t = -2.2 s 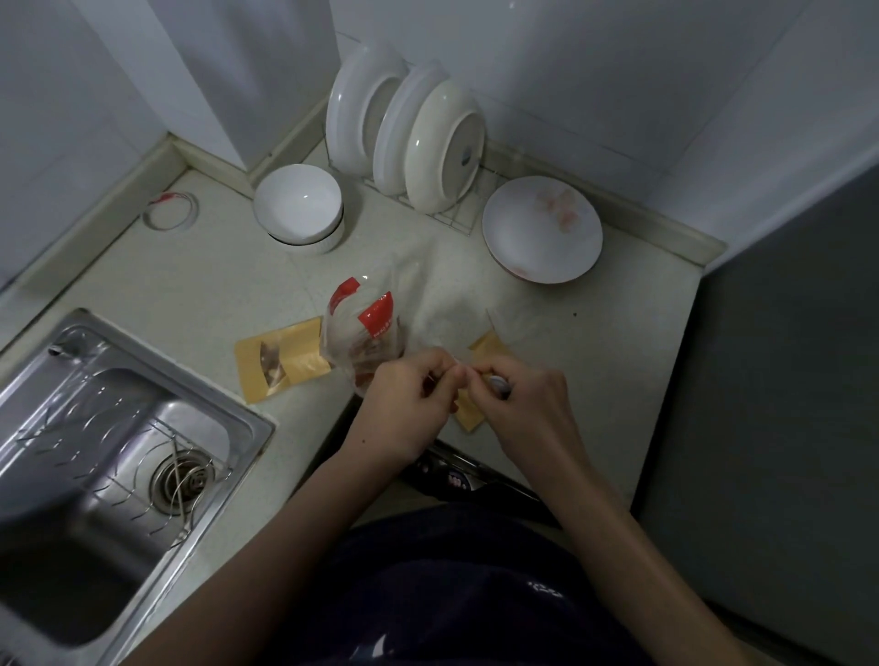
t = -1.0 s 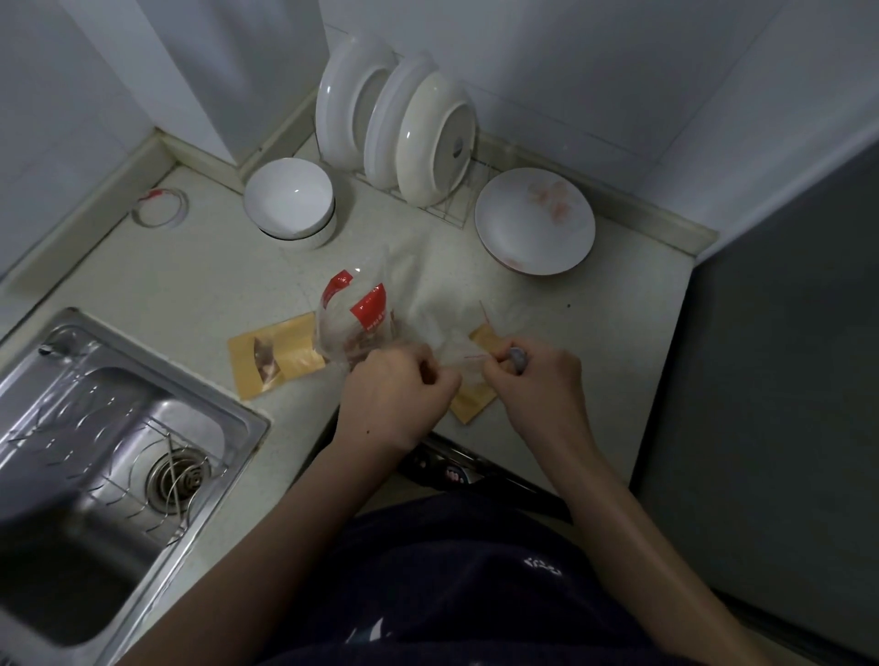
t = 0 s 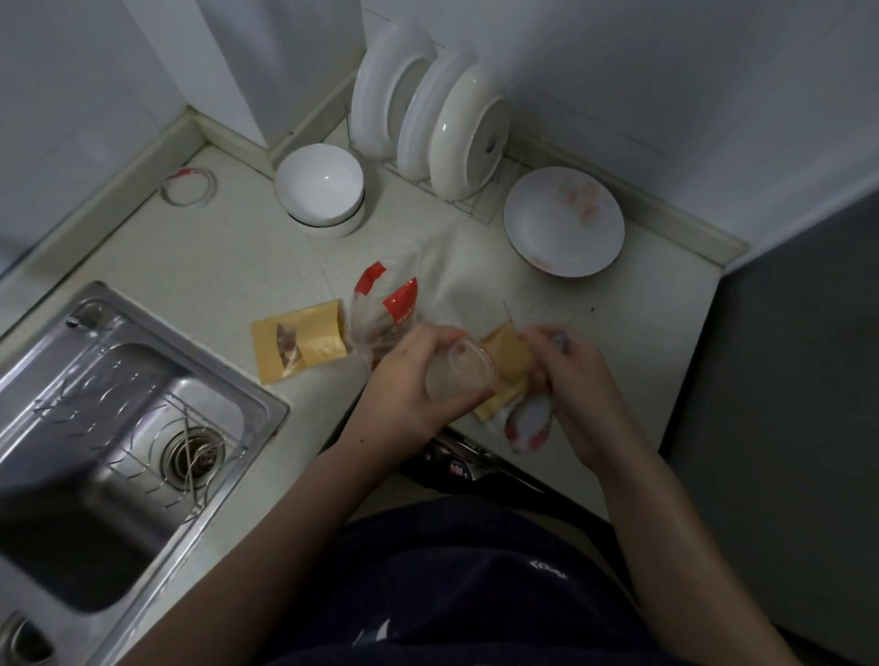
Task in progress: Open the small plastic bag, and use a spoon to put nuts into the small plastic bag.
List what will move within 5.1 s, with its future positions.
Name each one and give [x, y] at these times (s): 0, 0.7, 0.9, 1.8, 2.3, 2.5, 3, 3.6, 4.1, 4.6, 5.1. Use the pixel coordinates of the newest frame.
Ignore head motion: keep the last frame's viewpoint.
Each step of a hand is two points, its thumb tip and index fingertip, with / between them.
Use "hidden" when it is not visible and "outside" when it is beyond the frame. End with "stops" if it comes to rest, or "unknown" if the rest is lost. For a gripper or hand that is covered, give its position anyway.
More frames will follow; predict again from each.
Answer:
small clear plastic bag: [459, 373] [361, 390] [346, 391] [333, 387] [359, 377] [366, 376] [369, 366] [372, 356] [363, 337] [354, 347] [339, 351]
white ceramic spoon with red pattern: [536, 405] [382, 262] [370, 303] [409, 320] [443, 309] [448, 302] [463, 259] [454, 259] [428, 281] [381, 308] [404, 278]
clear nut bag with red label: [385, 308] [385, 308] [376, 316] [411, 310] [445, 305] [449, 302] [438, 296] [412, 303] [391, 308] stops
left hand: [493, 388]/[470, 338] [392, 401]/[367, 367] [378, 401]/[349, 366] [361, 397]/[334, 369] [385, 389]/[363, 360] [391, 389]/[369, 357] [396, 380]/[374, 349] [396, 370]/[374, 336] [399, 350]/[365, 309] [389, 353]/[357, 312] [369, 357]/[340, 324]
right hand: [519, 328]/[512, 345] [385, 248]/[376, 256] [371, 280]/[364, 283] [401, 313]/[429, 314] [455, 298]/[459, 290] [463, 278]/[457, 263] [477, 239]/[487, 247] [484, 238]/[482, 251] [462, 250]/[455, 268] [397, 282]/[388, 293] [407, 260]/[413, 263]

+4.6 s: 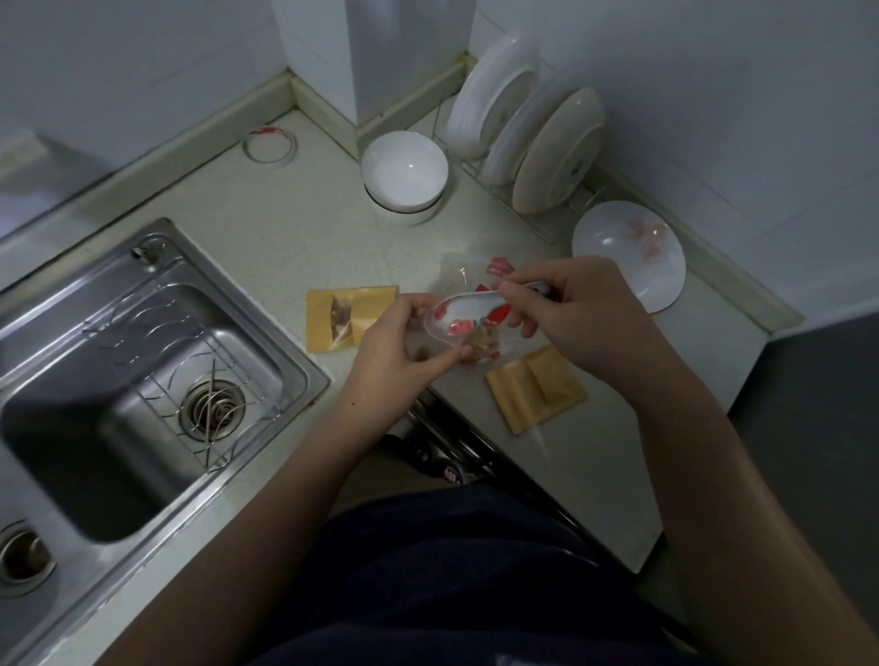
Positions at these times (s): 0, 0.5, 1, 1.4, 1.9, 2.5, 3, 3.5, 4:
small clear plastic bag: [434, 336] [417, 337] [402, 342] [403, 344] [404, 347] [427, 347] [429, 345] [428, 339] [428, 336]
white ceramic spoon with red pattern: [481, 305] [494, 281] [468, 320] [484, 329] [501, 345] [549, 307] [527, 284] [488, 305] [515, 277]
clear nut bag with red label: [477, 302] [477, 302] [476, 320] [496, 322] [502, 335] [521, 324] [486, 316] stops
left hand: [469, 350]/[443, 304] [446, 349]/[422, 312] [433, 353]/[407, 318] [434, 356]/[406, 320] [435, 359]/[406, 323] [456, 361]/[433, 322] [457, 361]/[435, 320] [462, 353]/[443, 301] [462, 352]/[435, 301]
right hand: [503, 284]/[490, 292] [506, 264]/[504, 268] [503, 297]/[498, 306] [525, 304]/[524, 305] [533, 342]/[532, 338] [582, 297]/[580, 304] [568, 267]/[566, 279] [522, 276]/[513, 299] [545, 248]/[538, 263]

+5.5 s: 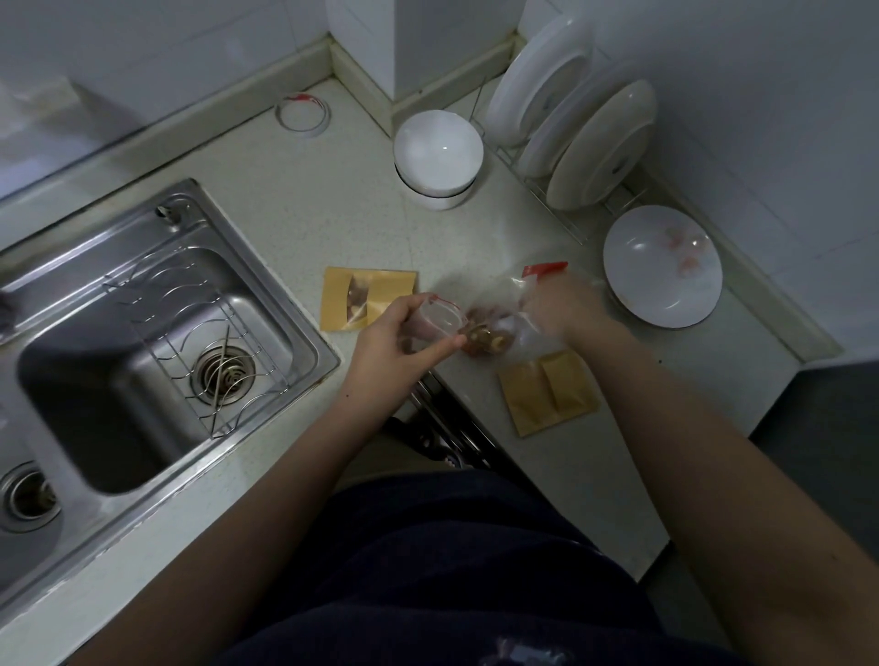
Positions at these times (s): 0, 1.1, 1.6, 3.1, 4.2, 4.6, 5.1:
small clear plastic bag: [434, 323] [437, 324] [435, 324] [474, 310] [433, 331] [420, 339] [418, 336]
white ceramic spoon with red pattern: [505, 324] [543, 306] [549, 283] [557, 287] [516, 296] [504, 322] [519, 316]
clear nut bag with red label: [514, 313] [538, 309] [524, 304] [516, 313] [516, 313] [507, 317] [516, 313]
left hand: [461, 341]/[438, 298] [462, 340]/[439, 299] [460, 340]/[440, 298] [502, 333]/[481, 280] [462, 350]/[440, 305] [447, 356]/[424, 314] [444, 354]/[422, 313]
right hand: [519, 307]/[540, 317] [562, 298]/[567, 315] [574, 262]/[566, 275] [611, 276]/[592, 288] [534, 277]/[530, 275] [513, 306]/[534, 320] unknown

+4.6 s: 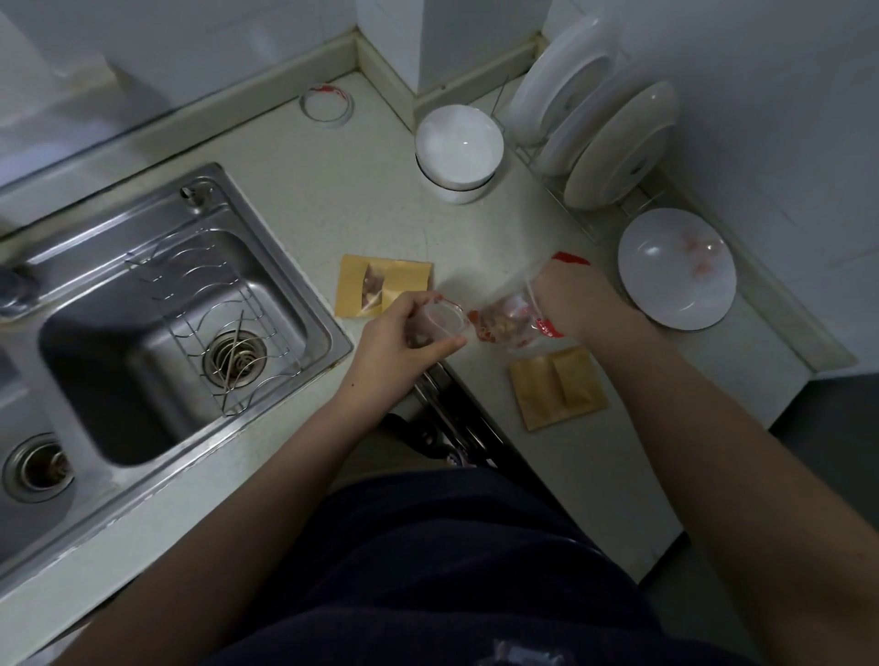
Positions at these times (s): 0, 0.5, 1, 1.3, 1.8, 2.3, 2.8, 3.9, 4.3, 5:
small clear plastic bag: [437, 324] [435, 321] [437, 317] [446, 317] [452, 317] [466, 317] [476, 309] [439, 290] stops
white ceramic spoon with red pattern: [519, 313] [534, 308] [547, 303] [569, 291] [584, 276] [587, 278] [562, 295] [575, 278] [610, 313] [659, 381]
clear nut bag with red label: [523, 306] [533, 304] [541, 302] [537, 296] [528, 288] stops
left hand: [463, 341]/[441, 300] [460, 339]/[439, 299] [463, 336]/[442, 296] [471, 334]/[452, 293] [476, 335]/[458, 294] [489, 335]/[470, 292] [506, 330]/[488, 278] [461, 302]/[446, 276] [455, 268]/[432, 268] [521, 396]/[518, 395]

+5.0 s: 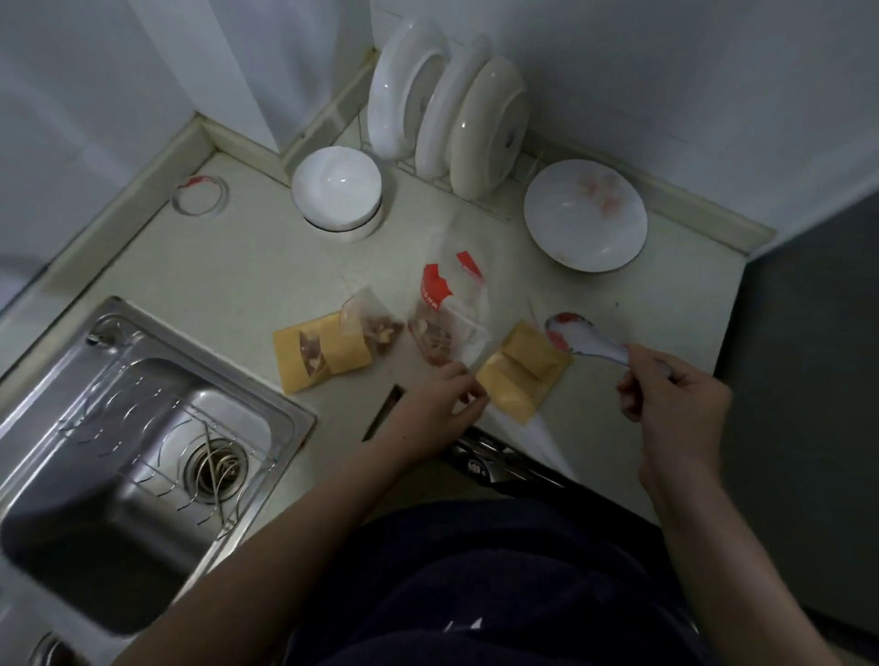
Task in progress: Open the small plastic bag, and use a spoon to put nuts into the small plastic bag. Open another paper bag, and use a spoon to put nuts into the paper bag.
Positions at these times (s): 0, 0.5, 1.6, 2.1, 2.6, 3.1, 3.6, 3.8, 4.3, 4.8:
white ceramic spoon with red pattern: [593, 341] [624, 386] [666, 383] [617, 415] [626, 416] [627, 414] [630, 418] [647, 411] [610, 422] [620, 393]
brown paper bag: [523, 371] [523, 371] [579, 365] [528, 387] [538, 375] [533, 401] [537, 392] [559, 391] [528, 393] [545, 403]
left hand: [485, 400]/[483, 400] [504, 392]/[487, 356] [536, 383]/[529, 364] [577, 384]/[569, 411] [579, 385]/[585, 415] [583, 392]/[571, 410] [589, 400]/[578, 418] [600, 404]/[589, 425] [572, 405]/[549, 422] [599, 440]/[565, 349]
right hand: [632, 347]/[620, 355] [661, 388]/[642, 414] [625, 376]/[638, 399] [583, 402]/[590, 425] [589, 394]/[581, 410] [597, 402]/[602, 428] [600, 406]/[612, 438] [618, 397]/[621, 423] [582, 414]/[620, 448] [593, 403]/[609, 425]

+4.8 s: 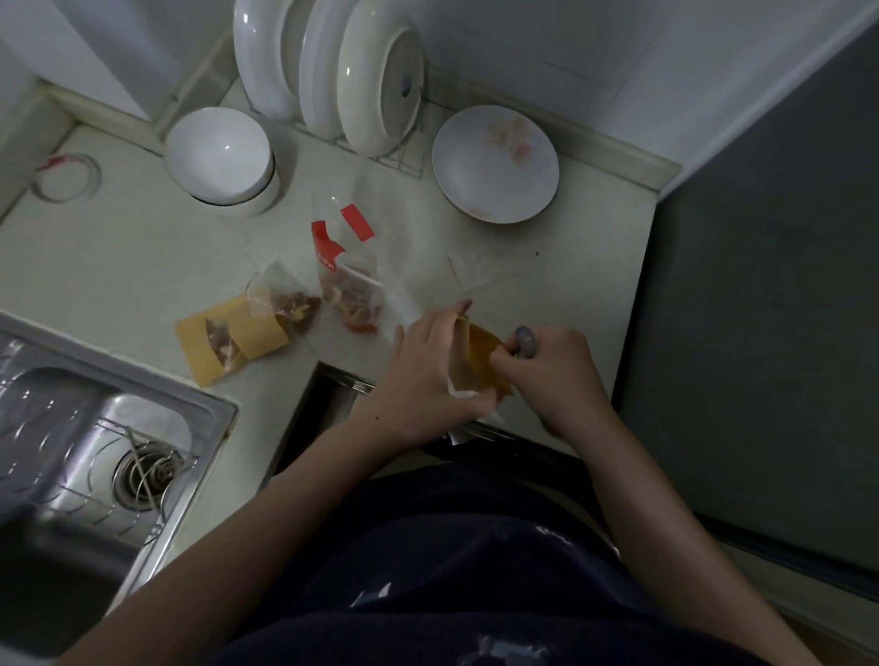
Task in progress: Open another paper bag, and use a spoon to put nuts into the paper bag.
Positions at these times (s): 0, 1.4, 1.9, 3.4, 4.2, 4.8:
white ceramic spoon with red pattern: [525, 342] [330, 269] [336, 282] [445, 287] [415, 265] [360, 293]
clear nut bag with red label: [349, 271] [329, 283] [344, 280] [424, 297] [382, 295] [382, 295]
brown paper bag: [477, 361] [268, 369] [261, 375] [352, 341] stops
left hand: [503, 391]/[468, 304] [314, 373]/[257, 343] [297, 379]/[249, 346] [389, 359]/[355, 317] [389, 353]/[350, 298] [389, 345]/[335, 280]
right hand: [501, 354]/[517, 374] [336, 241]/[352, 252] [365, 257]/[377, 270] [470, 251]/[469, 270] [460, 238]/[456, 258] [392, 275]/[378, 270]

